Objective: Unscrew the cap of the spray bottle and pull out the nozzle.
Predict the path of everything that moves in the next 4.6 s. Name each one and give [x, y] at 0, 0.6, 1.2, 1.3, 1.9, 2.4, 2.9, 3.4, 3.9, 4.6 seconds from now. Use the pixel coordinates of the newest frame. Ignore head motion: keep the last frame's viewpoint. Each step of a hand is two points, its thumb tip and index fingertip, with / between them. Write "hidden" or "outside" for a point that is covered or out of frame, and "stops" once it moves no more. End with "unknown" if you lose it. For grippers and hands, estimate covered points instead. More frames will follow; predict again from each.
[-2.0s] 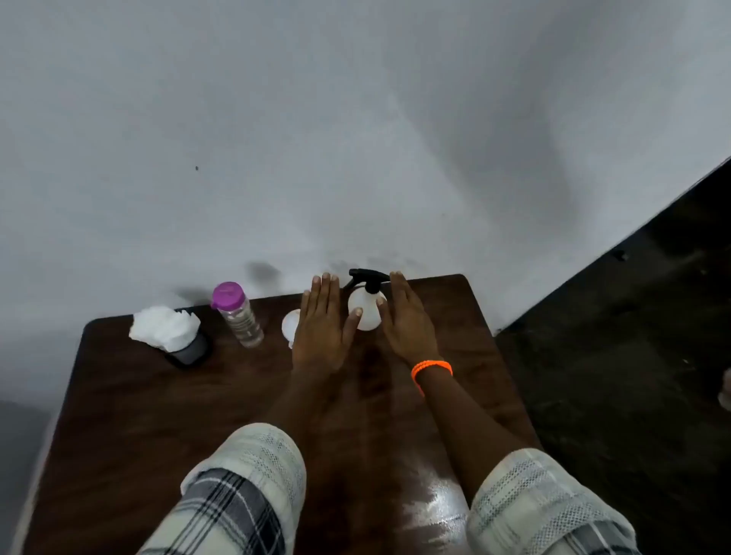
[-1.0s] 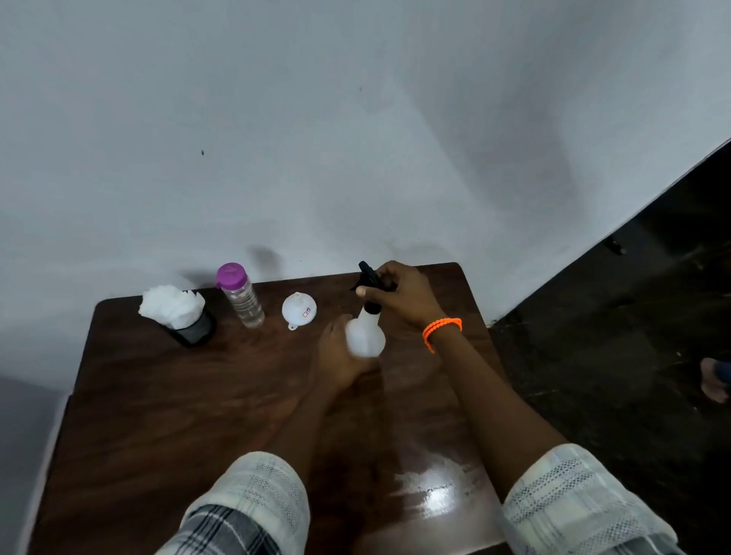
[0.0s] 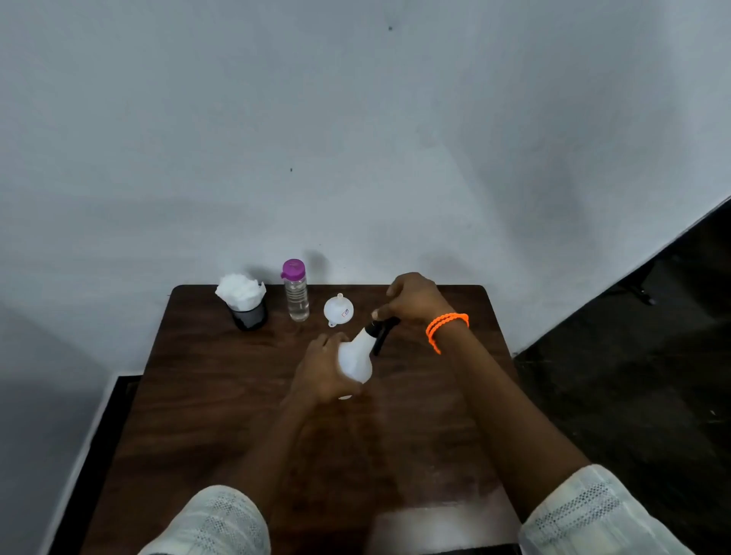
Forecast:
white spray bottle body: [353, 362] [331, 363] [327, 377] [324, 374] [333, 370] [351, 366] [350, 365] [352, 363] [339, 370] [333, 367]
black spray nozzle with tube: [384, 327] [358, 314] [354, 332] [346, 337] [362, 317] [373, 315] [365, 308] [385, 298] [430, 285] [442, 308]
left hand: [364, 390]/[351, 346] [344, 393]/[325, 342] [338, 408]/[321, 356] [337, 403]/[318, 351] [346, 398]/[330, 352] [366, 396]/[344, 346] [364, 393]/[340, 346] [366, 392]/[342, 344] [356, 396]/[327, 354] [348, 394]/[320, 350]
right hand: [376, 316]/[392, 305] [371, 292]/[385, 292] [361, 342]/[348, 327] [345, 338]/[349, 331] [379, 323]/[368, 299] [349, 331]/[371, 332] [363, 331]/[362, 322] [368, 317]/[374, 312] [417, 297]/[420, 295] [432, 324]/[429, 317]

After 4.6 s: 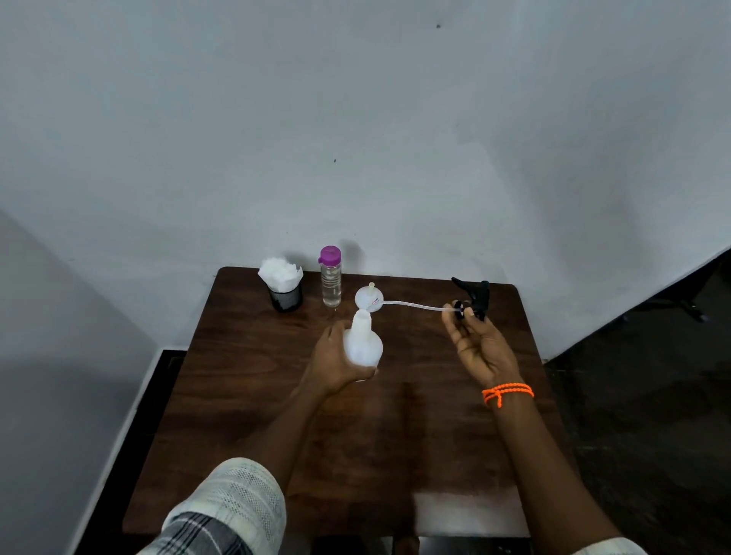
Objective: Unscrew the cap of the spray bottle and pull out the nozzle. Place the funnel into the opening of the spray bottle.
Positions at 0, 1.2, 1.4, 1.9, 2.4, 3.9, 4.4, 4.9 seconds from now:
white spray bottle body: [363, 347] [368, 351] [368, 353] [361, 358] [357, 363] [364, 380] stops
black spray nozzle with tube: [473, 298] [489, 307] [490, 310] [502, 297] [449, 313] [409, 372] stops
left hand: [377, 372]/[352, 330] [381, 377]/[360, 332] [382, 379]/[360, 334] [375, 385]/[353, 342] [368, 388]/[352, 347] [335, 377]/[334, 348] [364, 323]/[359, 299] [370, 312]/[361, 294]
right hand: [462, 312]/[459, 305] [478, 320]/[476, 304] [478, 321]/[475, 306] [490, 309]/[491, 297] [445, 325]/[444, 318] [409, 348]/[420, 363] [387, 310]/[391, 303] [380, 304]/[380, 296]

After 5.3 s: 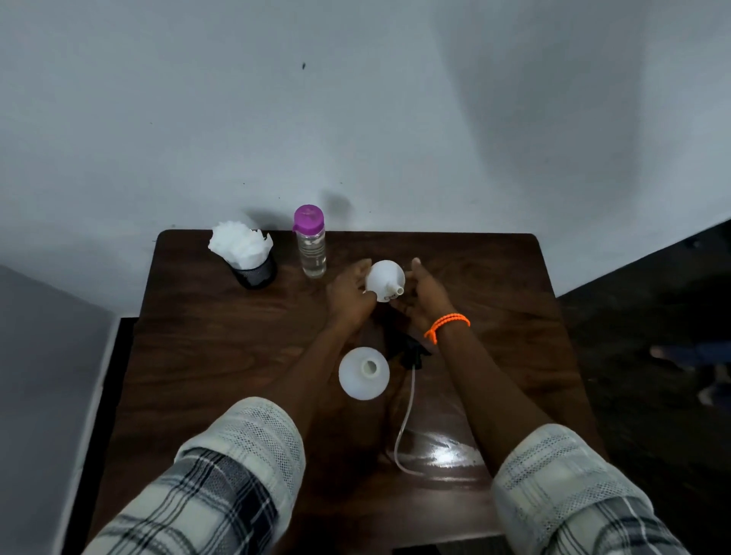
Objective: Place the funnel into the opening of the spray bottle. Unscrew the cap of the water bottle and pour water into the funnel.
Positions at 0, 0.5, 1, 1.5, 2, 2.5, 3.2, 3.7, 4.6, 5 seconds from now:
white funnel: [385, 280] [407, 299] [392, 325] [393, 332] [381, 352] [376, 364] stops
clear water bottle: [312, 252] [312, 252] [312, 252] [312, 252] [312, 252] [312, 252] [312, 252] [312, 252] [334, 239] [367, 221]
purple bottle cap: [308, 220] [308, 220] [308, 220] [308, 220] [308, 220] [308, 220] [308, 220] [308, 220] [314, 181] [358, 138]
left hand: [370, 299]/[368, 266] [382, 317]/[402, 282] [374, 320]/[371, 288] [360, 328]/[357, 313] [350, 345]/[345, 328] [344, 359]/[338, 342] [335, 353]/[323, 337] [323, 285]/[303, 277] [347, 204]/[323, 209] [316, 122]/[336, 125]
right hand: [411, 261]/[397, 277] [426, 273]/[417, 295] [411, 321]/[411, 311] [417, 323]/[414, 315] [405, 346]/[402, 337] [397, 356]/[396, 347] [403, 340]/[401, 336] [368, 284]/[369, 284] [323, 248]/[329, 220] [351, 226]/[354, 201]

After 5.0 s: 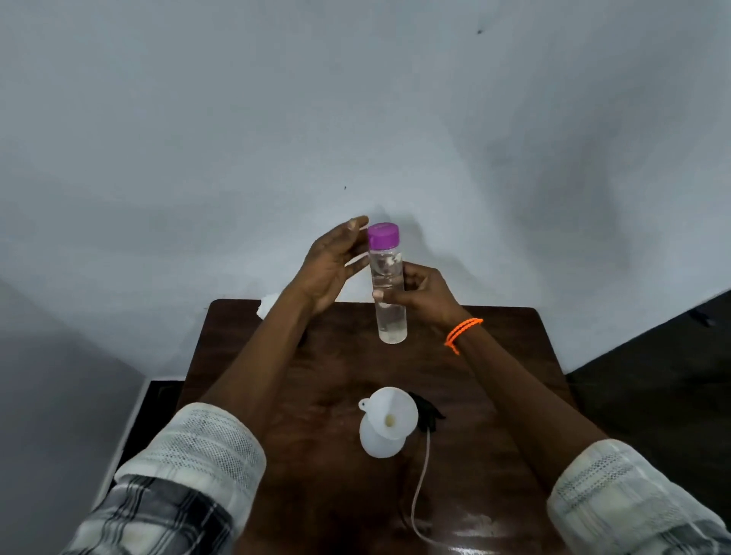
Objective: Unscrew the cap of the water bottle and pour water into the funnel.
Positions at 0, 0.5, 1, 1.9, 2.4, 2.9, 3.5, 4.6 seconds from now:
clear water bottle: [388, 294] [417, 319] [432, 347] [443, 366] [442, 368] [446, 362] [443, 361] [456, 372]
purple bottle cap: [383, 236] [425, 245] [428, 265] [437, 282] [428, 287] [434, 288] [427, 287] [352, 333]
left hand: [355, 226]/[367, 226] [417, 235]/[423, 224] [463, 269]/[435, 240] [452, 296]/[441, 250] [459, 293]/[444, 259] [448, 311]/[438, 266] [451, 299]/[435, 266] [360, 308]/[370, 319]
right hand: [377, 297]/[379, 279] [406, 316]/[402, 300] [412, 339]/[416, 322] [422, 359]/[427, 338] [417, 361]/[425, 342] [425, 361]/[432, 338] [422, 362]/[429, 337] [438, 386]/[446, 360]

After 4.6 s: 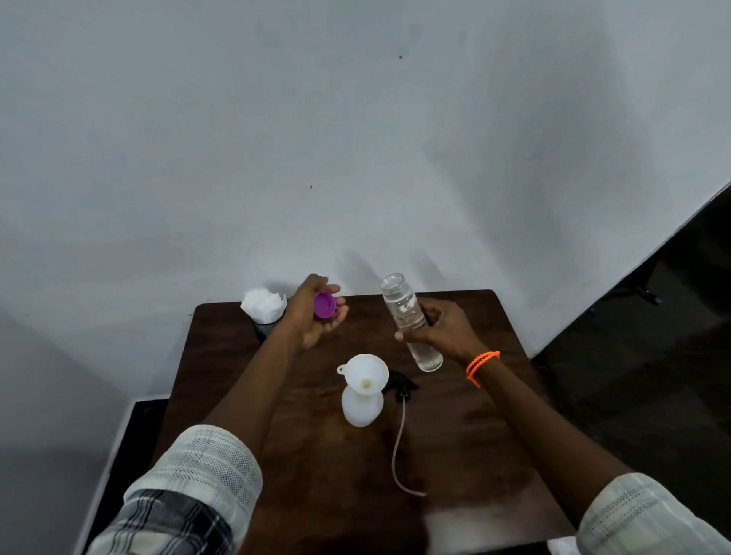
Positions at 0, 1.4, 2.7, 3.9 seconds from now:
clear water bottle: [411, 323] [418, 374] [425, 373] [426, 365]
purple bottle cap: [324, 304] hidden [327, 399] [323, 403]
left hand: [329, 283]/[339, 292] [345, 376]/[340, 388] stops
right hand: [398, 338]/[404, 317] [415, 389]/[419, 373] [421, 386]/[419, 356] [429, 381]/[420, 347]

